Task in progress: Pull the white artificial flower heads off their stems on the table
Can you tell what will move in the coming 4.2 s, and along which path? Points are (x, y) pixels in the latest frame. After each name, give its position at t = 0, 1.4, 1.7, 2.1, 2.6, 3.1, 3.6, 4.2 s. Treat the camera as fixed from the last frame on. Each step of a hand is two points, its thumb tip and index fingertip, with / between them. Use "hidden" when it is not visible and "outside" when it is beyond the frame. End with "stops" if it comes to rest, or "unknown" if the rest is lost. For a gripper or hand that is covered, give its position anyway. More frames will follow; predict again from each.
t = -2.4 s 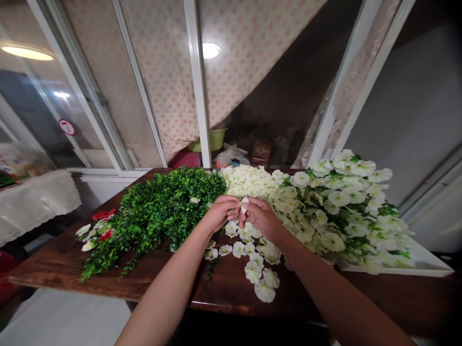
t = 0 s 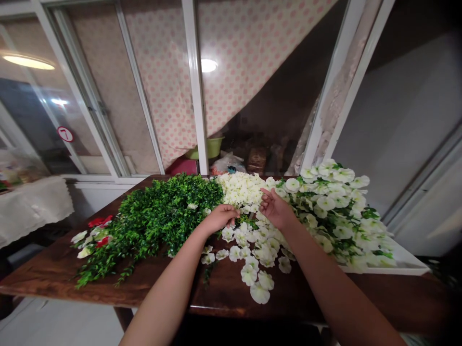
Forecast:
left hand: (241, 213)/(238, 220) (239, 214)/(241, 216) (240, 211)/(240, 218) (238, 210)/(239, 217) (227, 206)/(225, 212) (214, 229)/(215, 226) (234, 210)/(227, 211) (241, 211)/(240, 208)
right hand: (268, 188)/(262, 190) (244, 214)/(242, 214) (243, 213)/(243, 213) (242, 210)/(245, 215) (243, 209)/(246, 212) (243, 212)/(246, 213) (243, 208)/(245, 211) (243, 206)/(245, 211)

